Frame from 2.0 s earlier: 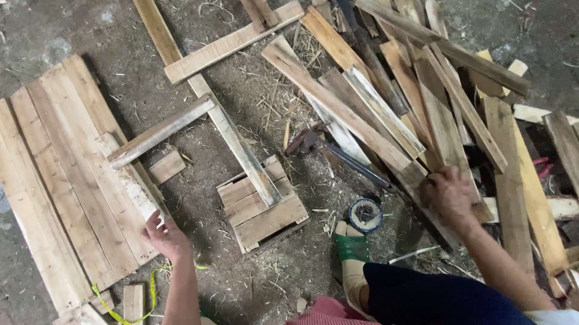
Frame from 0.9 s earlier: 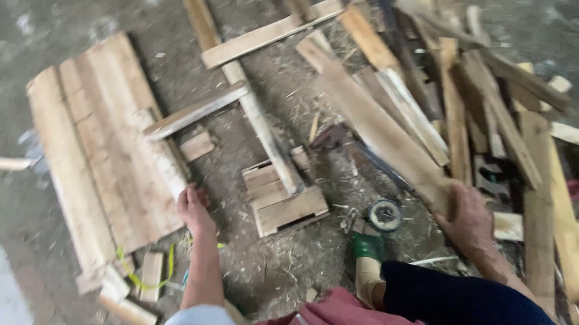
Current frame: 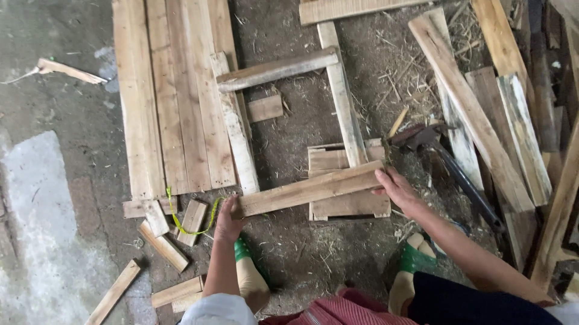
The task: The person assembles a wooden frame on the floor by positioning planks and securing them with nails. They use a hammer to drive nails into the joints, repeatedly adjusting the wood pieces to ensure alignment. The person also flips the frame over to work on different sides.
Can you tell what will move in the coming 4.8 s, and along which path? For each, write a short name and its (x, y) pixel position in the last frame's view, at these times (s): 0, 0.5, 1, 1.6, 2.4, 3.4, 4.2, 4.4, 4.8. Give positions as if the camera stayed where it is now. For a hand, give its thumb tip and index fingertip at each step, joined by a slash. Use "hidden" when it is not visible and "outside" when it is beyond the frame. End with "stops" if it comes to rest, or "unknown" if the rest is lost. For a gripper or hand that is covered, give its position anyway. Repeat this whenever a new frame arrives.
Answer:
wooden frame with whitish legs: (279, 70) (279, 70) (279, 70) (279, 70) (282, 53) (291, 54) stops
flat brown wooden plank: (310, 190) (315, 189) (316, 188) (312, 189) (312, 186) (308, 175) stops
left hand: (231, 194)/(233, 195) (238, 195)/(244, 194) (238, 193)/(243, 193) (234, 195)/(233, 194) (231, 186)/(233, 184) (233, 170)/(227, 174) (234, 180)/(228, 177) stops
right hand: (375, 170)/(373, 165) (393, 167)/(383, 172) (394, 162)/(386, 160) (384, 165)/(384, 155) (387, 173)/(386, 161) (382, 165)/(380, 150) (381, 167)/(385, 159) (385, 164)/(388, 159) (384, 163)/(389, 161)

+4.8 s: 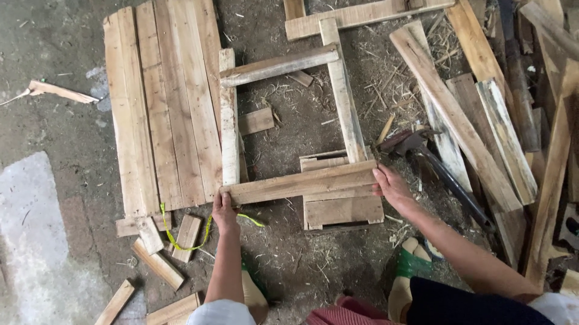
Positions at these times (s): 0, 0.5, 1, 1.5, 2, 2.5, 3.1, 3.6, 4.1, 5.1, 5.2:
small metal nail: hidden hidden hidden hidden hidden hidden (380, 186) (376, 185) (368, 172) (356, 172) (356, 171)
left hand: (225, 193)/(219, 188) (293, 180)/(287, 173) (344, 193)/(348, 164) (354, 192)/(352, 172) (362, 191)/(359, 167) (358, 194)/(359, 160) (350, 194)/(356, 162) (351, 194)/(355, 163) (356, 198)/(354, 164) (364, 181)/(360, 177) (364, 181)/(360, 177)
right hand: (374, 169)/(379, 167) (440, 201)/(433, 187) (463, 238)/(461, 231) (442, 249)/(445, 239) (442, 244)/(442, 237) (420, 215)/(420, 209) (387, 189)/(387, 187) (383, 186)/(382, 183) (376, 176)/(374, 172) (365, 178)/(366, 173) (364, 177)/(366, 173)

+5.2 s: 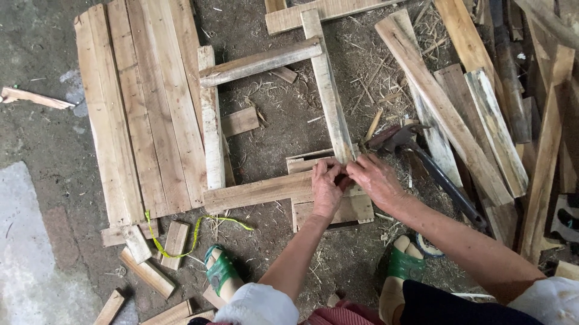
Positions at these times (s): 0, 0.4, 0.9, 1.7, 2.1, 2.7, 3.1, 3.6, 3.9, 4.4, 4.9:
claw hammer with dark handle: (433, 169) (433, 169) (433, 169) (428, 166) (426, 175) (406, 182) (389, 193) (381, 196) (382, 195) (384, 198) (388, 196)
right hand: (353, 175)/(354, 171) (353, 177)/(356, 174) (354, 178)/(349, 178) (436, 187)/(446, 172) (425, 179)/(425, 187) (402, 210)/(411, 199) (394, 220)/(401, 213) (392, 222)/(400, 209) (391, 220)/(400, 205) (391, 224)/(399, 209) (390, 225)/(398, 210)

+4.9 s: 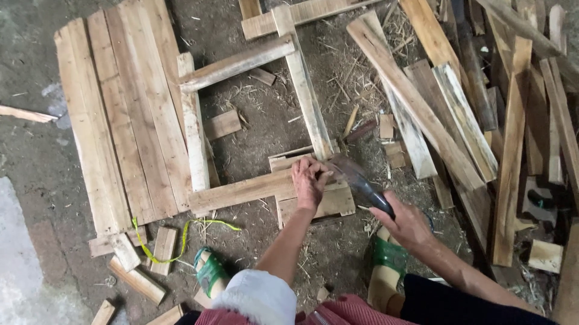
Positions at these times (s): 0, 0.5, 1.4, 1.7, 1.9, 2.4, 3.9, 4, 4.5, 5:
left hand: (330, 176)/(325, 175) (331, 176)/(326, 175) (334, 184)/(322, 163) (334, 187)/(322, 167) (328, 182)/(318, 166) (334, 186)/(323, 164) stops
right hand: (369, 216)/(378, 201) (375, 208)/(382, 192) (372, 218)/(382, 203) (373, 211)/(380, 200) (369, 215)/(379, 197) (372, 216)/(381, 202) (374, 220)/(388, 199) (373, 217)/(382, 201) (373, 216)/(386, 201) (371, 209)/(386, 192)

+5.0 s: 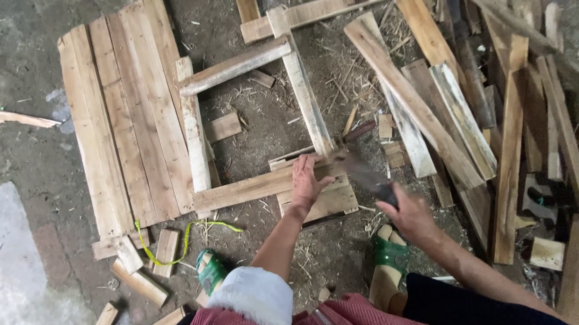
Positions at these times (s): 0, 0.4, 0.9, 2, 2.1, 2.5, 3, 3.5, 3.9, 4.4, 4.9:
claw hammer with dark handle: (374, 183) (418, 167) (436, 175) (434, 178) (434, 178) (434, 178) (434, 178) (434, 178) (433, 173) (424, 171) (366, 172)
small metal nail: hidden hidden hidden hidden hidden hidden (361, 194) (326, 159) stops
left hand: (335, 183)/(322, 162) (333, 182)/(320, 161) (295, 173)/(289, 162) (207, 184)/(196, 189) (207, 183)/(195, 186) (207, 185)/(188, 183) (363, 195)/(361, 191) (327, 159)/(327, 158) (329, 160)/(327, 160) stops
right hand: (370, 207)/(385, 191) (410, 195)/(419, 183) (426, 210)/(428, 199) (413, 220)/(413, 218) (415, 221)/(414, 218) (411, 213)/(408, 204) (369, 198)/(366, 193) (420, 182)/(422, 172) (433, 190)/(443, 173) (416, 194)/(425, 188) (366, 199)/(371, 180)

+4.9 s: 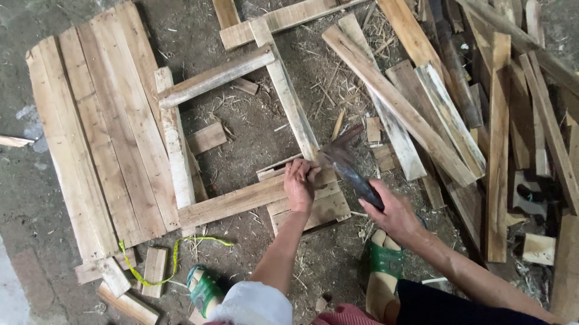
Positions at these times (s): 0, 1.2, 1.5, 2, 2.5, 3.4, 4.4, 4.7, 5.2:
claw hammer with dark handle: (357, 181) (354, 181) (354, 183) (357, 182) (358, 183) (357, 181) (354, 181) (380, 174) (358, 175)
left hand: (322, 168)/(317, 169) (322, 172)/(317, 171) (310, 169)/(313, 171) (321, 175)/(314, 172) (318, 189)/(310, 166) stops
right hand: (359, 205)/(363, 186) (360, 202)/(361, 184) (359, 201)/(363, 182) (360, 203)/(365, 185) (361, 205)/(364, 186) (358, 199)/(367, 185) (359, 200)/(367, 191) (373, 205)/(392, 187) (365, 199)/(371, 191)

